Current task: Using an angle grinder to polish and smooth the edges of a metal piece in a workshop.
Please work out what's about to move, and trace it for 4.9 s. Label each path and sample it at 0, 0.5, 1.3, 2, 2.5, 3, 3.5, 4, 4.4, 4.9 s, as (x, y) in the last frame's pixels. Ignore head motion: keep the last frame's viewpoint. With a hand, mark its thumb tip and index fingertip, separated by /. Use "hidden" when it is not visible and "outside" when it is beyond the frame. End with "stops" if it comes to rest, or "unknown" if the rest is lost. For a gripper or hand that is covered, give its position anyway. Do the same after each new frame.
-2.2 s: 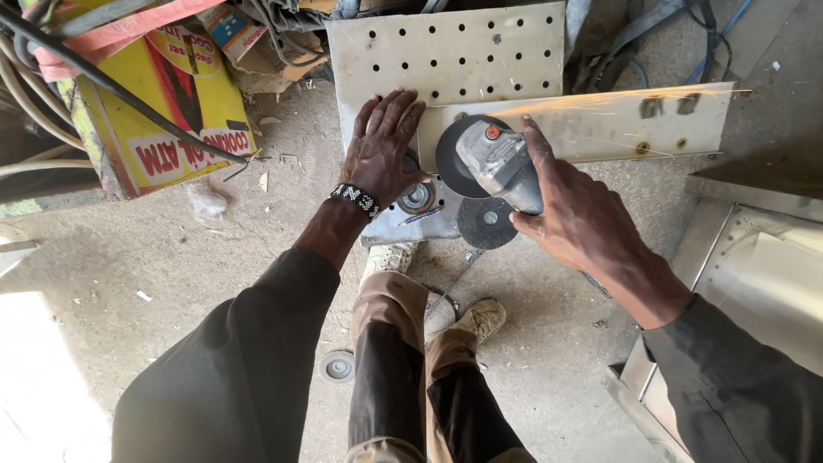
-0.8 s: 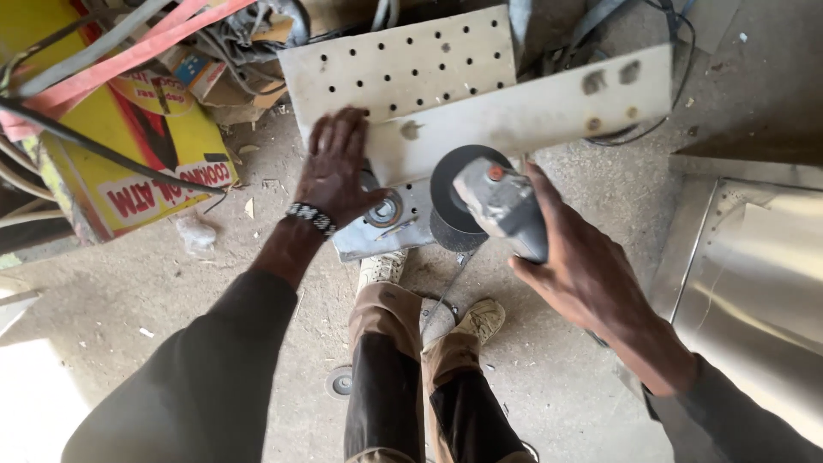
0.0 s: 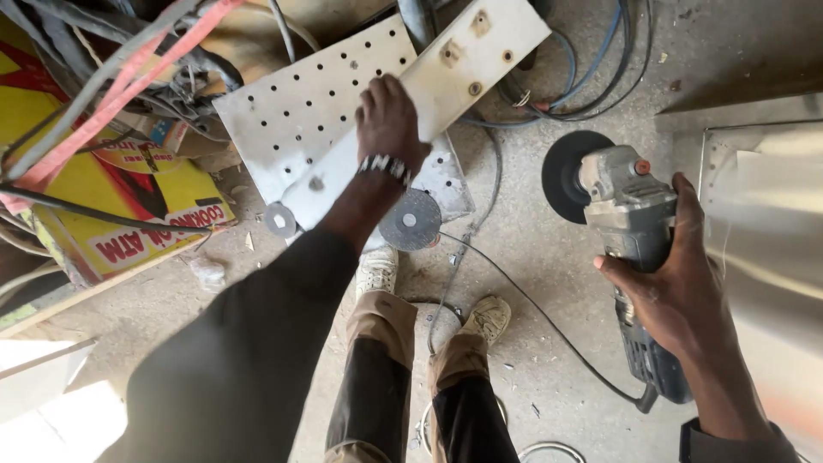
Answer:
corded angle grinder: (635, 238) (651, 226) (533, 162) (459, 126) (461, 107) (455, 118) (451, 110) (471, 149) (338, 184) (317, 180)
long steel strip with weld marks: (418, 105) (353, 148) (369, 119) (370, 126) (370, 126) (370, 126) (371, 126) (373, 119) (358, 127) (346, 128)
left hand: (423, 151)/(393, 83) (344, 112)/(351, 141) (377, 161)/(339, 93) (379, 165)/(346, 100) (376, 164)/(344, 100) (373, 168)/(346, 103) (374, 167)/(347, 104) (331, 190)/(254, 123) (287, 220)/(222, 157) (279, 224)/(218, 161)
right hand: (600, 264)/(686, 173) (618, 250)/(695, 153) (509, 196)/(555, 91) (462, 176)/(477, 68) (465, 160)/(477, 50) (464, 164)/(467, 68) (453, 148)/(464, 59) (453, 188)/(488, 75) (346, 227)/(334, 126) (337, 221)/(308, 134)

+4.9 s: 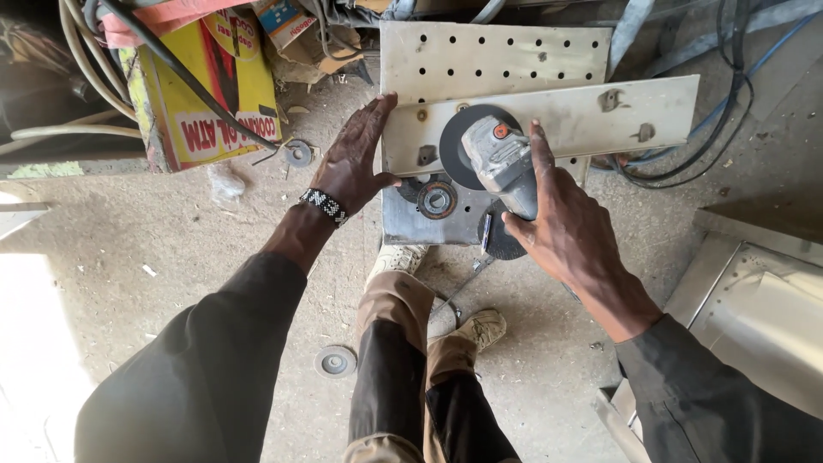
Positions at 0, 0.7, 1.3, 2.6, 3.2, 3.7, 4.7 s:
left hand: (395, 184)/(388, 96) (399, 183)/(390, 100) (400, 182)/(392, 104) (404, 185)/(403, 104) stops

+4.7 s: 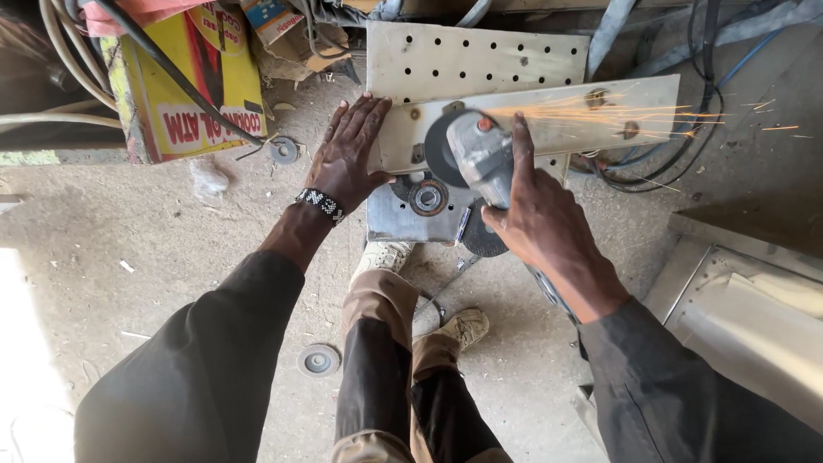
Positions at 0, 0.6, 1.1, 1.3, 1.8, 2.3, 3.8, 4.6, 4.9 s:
corded angle grinder: (494, 166) (472, 170) (449, 167) (447, 173) (445, 168) (451, 172) (738, 378) (724, 345) (712, 300)
long steel strip with weld marks: (522, 123) (525, 124) (518, 126) (517, 127) (519, 129) (519, 131) (657, 161) (517, 170) (502, 164)
left hand: (391, 181)/(389, 100) (392, 185)/(374, 92) (395, 189)/(383, 102) (392, 187)/(381, 103) (395, 189)/(381, 103) (393, 189)/(384, 104) (729, 102)/outside (512, 184)/(558, 133) (507, 212)/(536, 139)
right hand: (483, 210)/(517, 125) (465, 220)/(499, 118) (453, 214)/(466, 114) (454, 224)/(463, 122) (452, 218)/(464, 116) (452, 224)/(475, 121) (711, 384)/(790, 340) (699, 350)/(775, 312) (680, 309)/(751, 265)

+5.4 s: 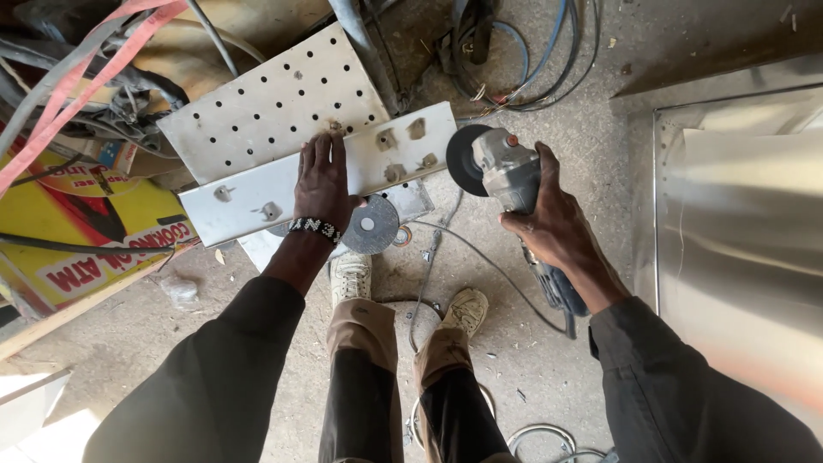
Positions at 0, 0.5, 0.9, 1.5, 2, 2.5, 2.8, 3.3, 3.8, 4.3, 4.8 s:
corded angle grinder: (517, 193) (510, 140) (502, 146) (508, 131) (505, 136) (512, 130) (511, 126) (500, 116) (483, 115) (497, 121) (511, 124)
right hand: (506, 220)/(541, 144) (487, 144)/(521, 91) (480, 148)/(516, 105) (488, 142)/(530, 81) (485, 147)/(521, 90) (494, 140)/(536, 75) (498, 136)/(542, 68) (481, 146)/(537, 64) (468, 153)/(517, 64) (479, 137)/(534, 63) (492, 140)/(543, 68)

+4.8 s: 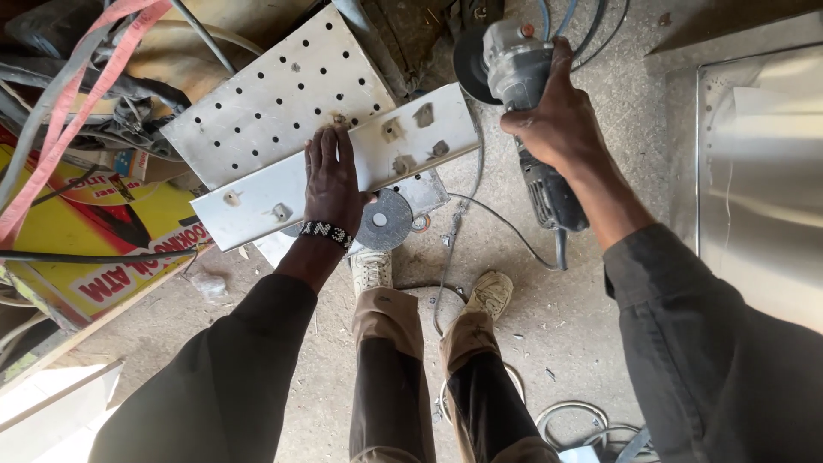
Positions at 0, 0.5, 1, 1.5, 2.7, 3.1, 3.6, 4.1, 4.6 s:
corded angle grinder: (529, 105) (514, 113) (527, 115) (527, 109) (543, 186) (547, 187) (554, 192) (582, 237) (518, 241)
long steel strip with weld marks: (337, 166) (338, 165) (339, 163) (338, 165) (349, 161) (353, 165) (357, 167) stops
left hand: (376, 200)/(341, 126) (374, 199)/(341, 126) (376, 199)/(343, 123) (376, 201)/(343, 126) (373, 200)/(346, 128) (376, 202)/(349, 132) (379, 201)/(354, 131) (375, 204)/(347, 136) (377, 207)/(347, 148)
right hand: (508, 126)/(565, 38) (489, 127)/(520, 71) (507, 124)/(538, 73) (511, 126)/(548, 43) (522, 183)/(561, 138) (525, 195)/(571, 135) (538, 207)/(579, 143) (562, 249)/(608, 189) (498, 254)/(555, 204)

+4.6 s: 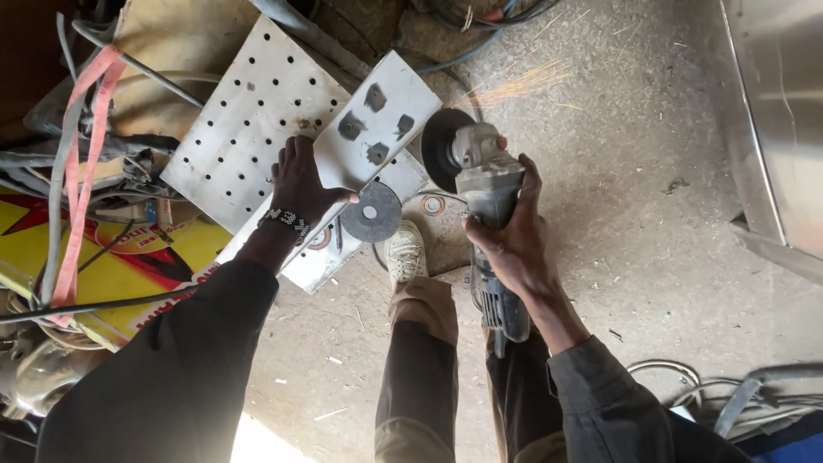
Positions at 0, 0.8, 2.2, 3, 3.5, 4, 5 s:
corded angle grinder: (490, 206) (476, 202) (524, 159) (515, 145) (498, 139) (502, 147) (492, 135)
long steel strip with weld marks: (331, 165) (330, 162) (341, 169) (339, 171) (339, 178) (323, 192) (326, 182)
left hand: (359, 202)/(315, 152) (359, 199)/(317, 151) (360, 206)/(318, 149) (357, 211)/(315, 147) (357, 213)/(317, 151) (349, 171)/(298, 104) (356, 211)/(308, 151)
right hand: (469, 225)/(523, 156) (462, 227)/(505, 156) (493, 176)/(543, 102) (497, 162)/(538, 86) (490, 179)/(532, 86) (499, 120)/(558, 21) (486, 180)/(533, 83)

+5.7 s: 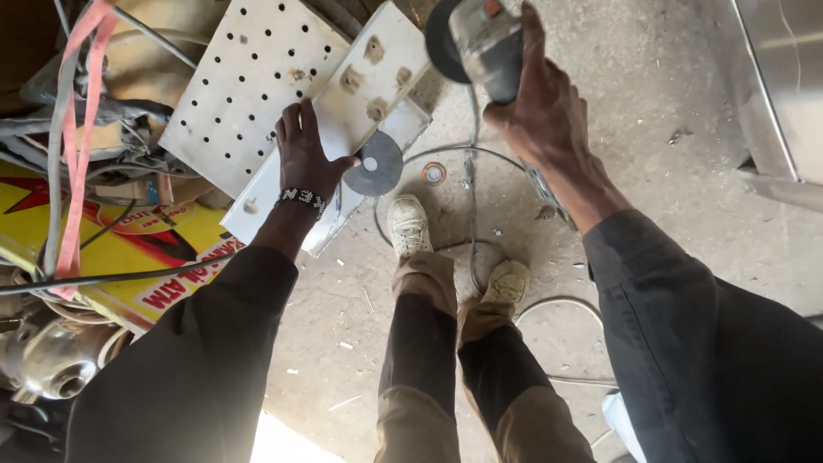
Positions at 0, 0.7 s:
corded angle grinder: (498, 67) (516, 74)
right hand: (493, 109)/(536, 3) (495, 91)/(538, 7)

